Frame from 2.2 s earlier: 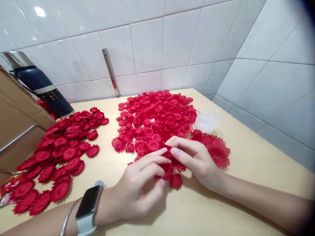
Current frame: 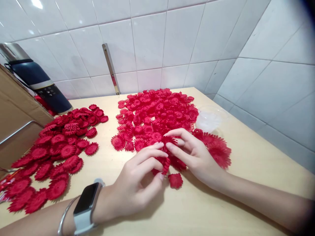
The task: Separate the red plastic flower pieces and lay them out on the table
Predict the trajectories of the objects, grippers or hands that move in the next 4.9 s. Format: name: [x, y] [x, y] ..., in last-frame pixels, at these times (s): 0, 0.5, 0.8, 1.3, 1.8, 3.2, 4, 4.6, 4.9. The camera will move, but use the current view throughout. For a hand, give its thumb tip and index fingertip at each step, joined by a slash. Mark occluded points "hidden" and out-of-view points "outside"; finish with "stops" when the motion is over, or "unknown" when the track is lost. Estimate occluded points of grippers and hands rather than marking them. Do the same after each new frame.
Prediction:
stack of thin red flower pieces: [166, 151] [168, 160] [169, 161] [169, 160] [157, 145] [158, 159] [125, 146] [152, 157] [156, 154]
left hand: [161, 173]/[170, 177] [162, 176]/[174, 182] [163, 177]/[174, 183] [163, 178]/[175, 183] [143, 153]/[139, 162] [158, 161]/[158, 165] [137, 140]/[139, 145] [158, 158]/[150, 156] [158, 159]/[157, 158]
right hand: [166, 145]/[164, 141] [165, 150]/[172, 161] [169, 151]/[176, 165] [171, 148]/[181, 165] [171, 149]/[184, 162] [161, 161]/[171, 176] [179, 140]/[190, 152] [169, 156]/[177, 173] [165, 156]/[165, 156]

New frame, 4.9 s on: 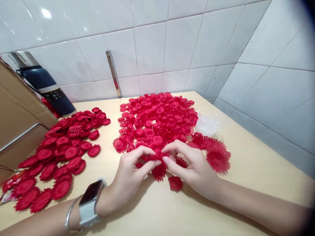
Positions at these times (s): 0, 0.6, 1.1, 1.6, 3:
stack of thin red flower pieces: [157, 156] [161, 156] [159, 160] [143, 156] [155, 160]
left hand: [158, 162]/[157, 160] [158, 163]/[159, 166] [161, 164]/[162, 165] [149, 156]/[151, 161] [154, 158]/[157, 161]
right hand: [166, 158]/[165, 159] [164, 160]/[170, 172] [165, 163]/[166, 173] [177, 141]/[181, 147] [169, 153]/[187, 170]

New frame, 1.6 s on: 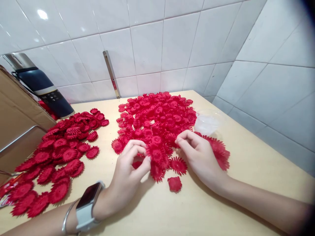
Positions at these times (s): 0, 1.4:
stack of thin red flower pieces: [141, 157] [153, 161]
left hand: [147, 157]/[149, 162] [153, 159]/[155, 162]
right hand: [176, 141]/[180, 147] [167, 154]/[186, 171]

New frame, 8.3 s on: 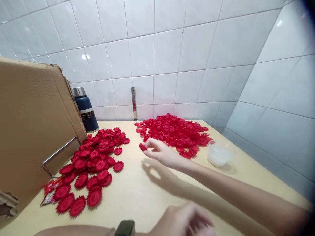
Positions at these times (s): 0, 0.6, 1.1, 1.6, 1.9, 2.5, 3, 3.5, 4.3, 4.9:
small layered red plastic flower: [143, 147] [190, 186] [191, 191] [191, 194] [194, 192] [192, 196] [192, 200] [194, 191] stops
right hand: [145, 150]/[144, 151] [191, 197]/[185, 176] [198, 197]/[192, 196] [201, 198]/[195, 203] [200, 197]/[192, 189] [197, 201]/[189, 184] [195, 202]/[188, 192] [198, 198]/[193, 183] [198, 195]/[187, 187] [202, 192]/[189, 188]

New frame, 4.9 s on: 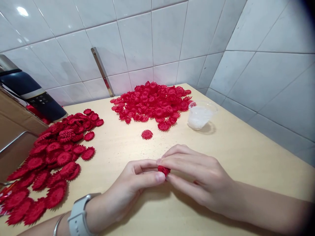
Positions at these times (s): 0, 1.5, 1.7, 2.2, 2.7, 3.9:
small layered red plastic flower: [164, 171] [165, 176] [165, 177] [157, 170] [165, 179] [156, 170]
left hand: [170, 179]/[174, 166] [170, 183]/[171, 168] [170, 185]/[172, 169] [165, 175]/[165, 171] [170, 184]/[171, 172] [166, 175]/[164, 172]
right hand: [171, 170]/[153, 172] [171, 173]/[157, 177] [171, 177]/[160, 185] [162, 184]/[157, 154] [166, 180]/[154, 173] [173, 166]/[167, 147]

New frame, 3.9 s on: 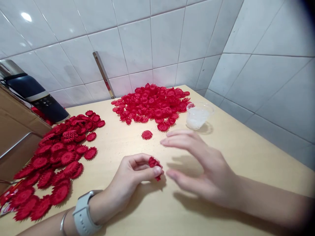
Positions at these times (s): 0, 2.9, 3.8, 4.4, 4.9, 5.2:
small layered red plastic flower: [156, 167] [144, 162] [155, 171] stops
left hand: [165, 172]/[163, 169] outside [161, 182]/[156, 172] [161, 181]/[158, 170] [162, 184]/[159, 172] [163, 183]/[157, 173]
right hand: [171, 163]/[165, 145] [142, 152]/[147, 166] [159, 171]/[147, 172] [160, 168]/[147, 165] [164, 170]/[147, 164] [165, 176]/[156, 180]

